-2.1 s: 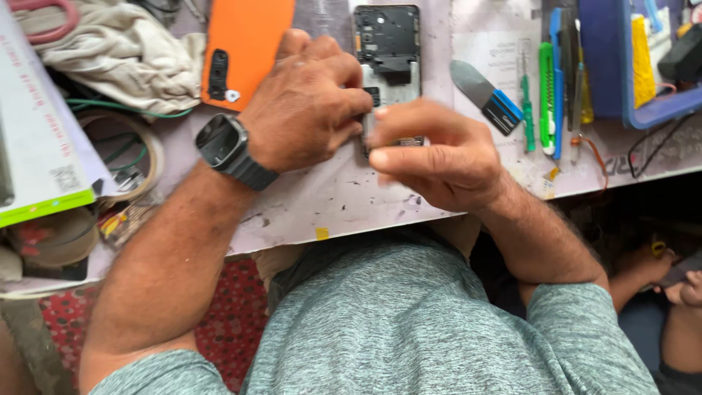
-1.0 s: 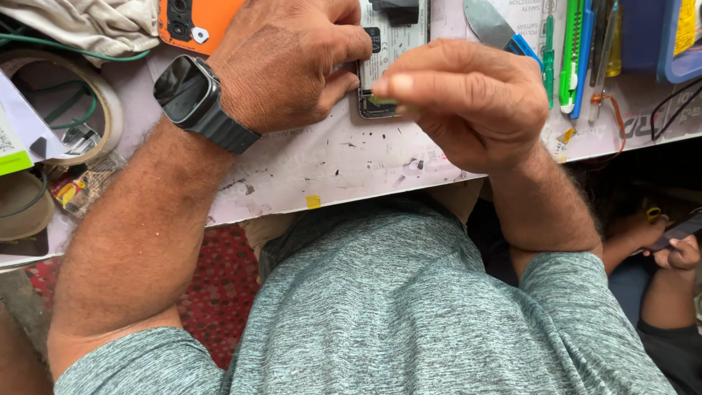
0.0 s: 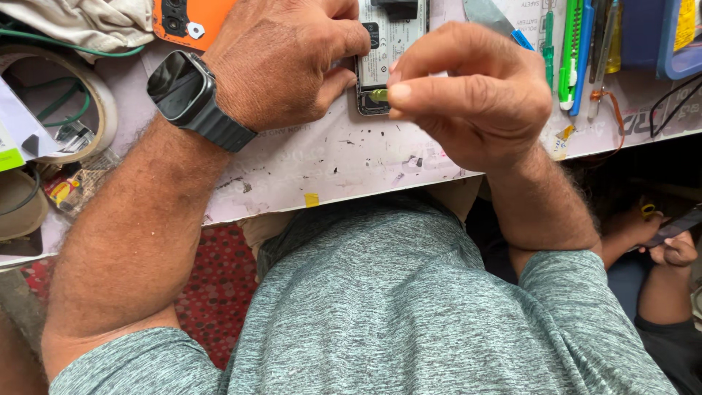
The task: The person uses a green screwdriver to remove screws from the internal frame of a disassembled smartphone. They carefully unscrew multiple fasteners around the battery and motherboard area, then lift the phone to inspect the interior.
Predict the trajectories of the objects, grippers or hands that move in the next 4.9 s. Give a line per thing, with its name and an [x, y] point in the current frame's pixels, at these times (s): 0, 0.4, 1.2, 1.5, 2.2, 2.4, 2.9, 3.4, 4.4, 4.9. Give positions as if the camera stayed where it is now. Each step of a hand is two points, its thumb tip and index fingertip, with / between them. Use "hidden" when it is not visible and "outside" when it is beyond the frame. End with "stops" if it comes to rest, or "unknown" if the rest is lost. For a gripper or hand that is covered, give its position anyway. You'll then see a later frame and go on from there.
green screwdriver: [382, 95] [382, 93] [395, 89] [393, 88] [393, 91] [399, 86] [418, 79] [424, 98] [382, 112] [423, 91]
left hand: [348, 75]/[353, 55] [350, 75]/[352, 55] [351, 77]/[352, 55] [349, 76]/[352, 53] [345, 74]/[354, 54] [346, 73]/[351, 57] [353, 101]/[363, 79] [311, 64]/[315, 38] [352, 86]/[346, 61] [354, 85]/[346, 62]
right hand: [398, 96]/[397, 82] [400, 99]/[398, 83] [401, 94]/[405, 74] [398, 97]/[403, 77] [390, 109]/[403, 78] [402, 92]/[410, 64] [429, 87]/[455, 46] [421, 108]/[452, 72] [390, 138]/[392, 118] [392, 102]/[437, 68]

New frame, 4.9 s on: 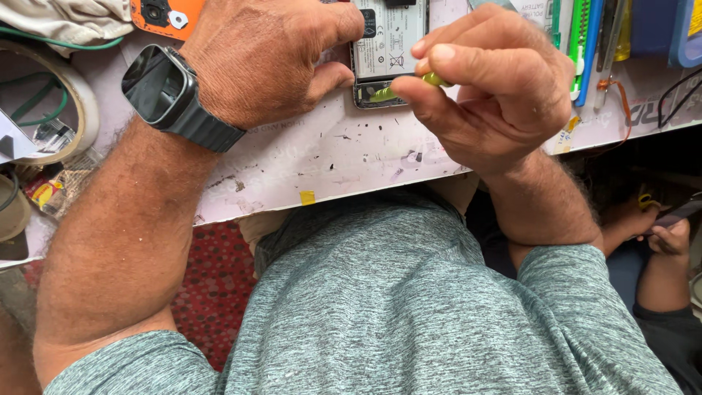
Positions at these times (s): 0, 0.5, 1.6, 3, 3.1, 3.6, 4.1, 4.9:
green screwdriver: [422, 82] [376, 101] [377, 104] [381, 102] stops
left hand: [349, 75]/[340, 51] [349, 77]/[338, 52] [348, 78]/[339, 51] [347, 77]/[338, 50] [349, 76]/[338, 50] [347, 77]/[337, 50] [345, 79]/[342, 45] [347, 79]/[352, 38]
right hand: [389, 94]/[437, 57] [375, 112]/[390, 83] [390, 128]/[394, 104] [402, 106]/[400, 98] [403, 102]/[397, 93] [401, 108]/[401, 85] [391, 115]/[397, 103] [397, 111]/[398, 84]

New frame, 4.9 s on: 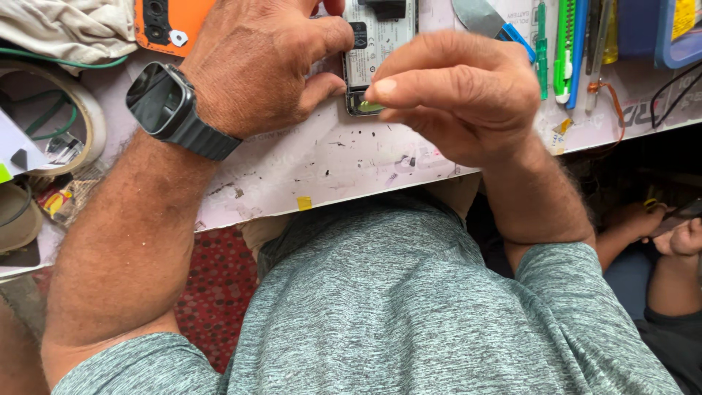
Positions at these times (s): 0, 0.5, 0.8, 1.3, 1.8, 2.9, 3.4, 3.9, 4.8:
green screwdriver: [371, 106] [388, 99] [404, 84] [492, 82] [485, 102] [430, 101] [458, 100] stops
left hand: [340, 86]/[343, 48] [332, 77]/[344, 51] [335, 107]/[338, 88] [298, 68]/[292, 56] [343, 95]/[350, 48] [343, 95]/[349, 54] [344, 93]/[350, 55] [335, 73]/[343, 55] [337, 76]/[343, 53]
right hand: [385, 114]/[383, 89] [399, 97]/[407, 70] [416, 90]/[435, 48] [506, 93]/[544, 47] [495, 116]/[534, 78] [457, 112]/[465, 98] [463, 110]/[475, 94] [461, 114]/[475, 98] [467, 102]/[481, 82]

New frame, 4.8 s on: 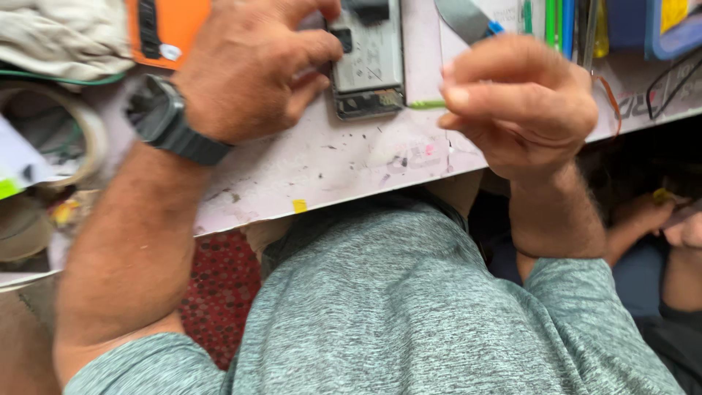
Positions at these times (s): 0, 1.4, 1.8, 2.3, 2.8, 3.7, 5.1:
green screwdriver: [432, 104] [429, 101] [429, 101] [431, 105] [430, 101] [444, 95] [455, 83]
left hand: [323, 86]/[327, 64] [325, 80]/[335, 62] [326, 80]/[338, 59] [326, 81]/[339, 59] [323, 75]/[336, 54] [325, 70]/[335, 51] [319, 75]/[328, 53]
right hand: [445, 104]/[453, 85] [440, 111]/[445, 92] [442, 108]/[452, 88] [445, 116]/[453, 97] [447, 112]/[454, 90] [442, 104]/[452, 83] [467, 89]/[490, 53]

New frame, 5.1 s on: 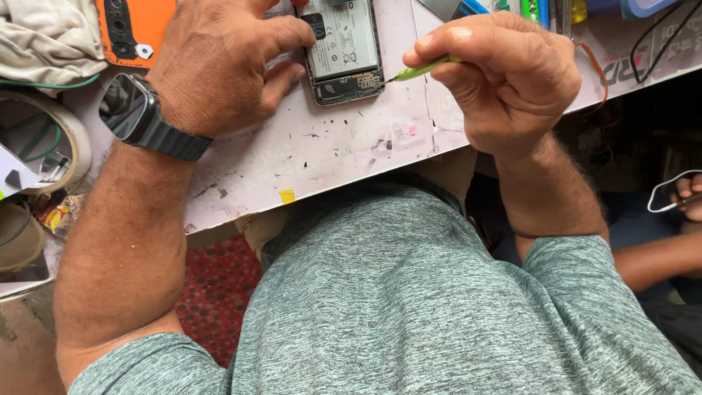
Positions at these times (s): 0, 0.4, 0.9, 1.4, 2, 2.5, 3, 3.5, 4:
green screwdriver: [426, 67] [379, 52] [430, 32] [447, 59] [428, 53] [462, 50] [499, 47] stops
opened smartphone: [338, 15] [338, 15] [338, 15] [338, 15] [338, 15] [338, 15] [338, 15] [338, 15] [324, 0]
metal pry blade with blue and black handle: [452, 7] [452, 7] [452, 7] [452, 7] [452, 7] [452, 7] outside outside outside
left hand: [293, 72]/[299, 49] [324, 86]/[310, 62] [261, 59]/[251, 59] [304, 79]/[298, 40] [303, 79]/[303, 35] [310, 97]/[298, 42] [312, 103]/[293, 47] [313, 99]/[295, 46] [324, 96]/[286, 46]
right hand: [433, 71]/[449, 30] [402, 54]/[416, 7] [457, 38]/outside [463, 57]/[487, 7] [424, 56]/[426, 32] [412, 35]/[416, 15] outside [430, 3]/outside [317, 38]/outside

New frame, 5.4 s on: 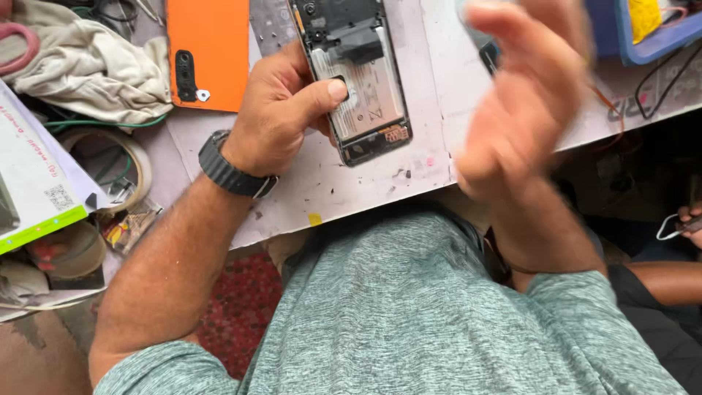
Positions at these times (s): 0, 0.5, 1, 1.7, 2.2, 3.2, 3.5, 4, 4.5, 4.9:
opened smartphone: [353, 68] [373, 55] [371, 69] [366, 73] [367, 74] [368, 75] [363, 83] [368, 101] [367, 99] [374, 95]
left hand: [340, 83]/[353, 56] [355, 87]/[361, 50] [333, 62]/[347, 35] [337, 66]/[328, 54] [338, 69]/[326, 55] [337, 71]/[329, 49] [332, 71]/[320, 94] [318, 84]/[327, 101] [318, 85]/[328, 101] [324, 79]/[325, 92]
right hand: [445, 138]/outside [408, 61]/[394, 46] [405, 78]/[395, 44] [398, 89]/[398, 56] [399, 89]/[399, 57] [410, 87]/[395, 56] [410, 93]/[405, 99] [425, 104]/[416, 108] [429, 95]/[422, 101] [426, 97]/[415, 103]

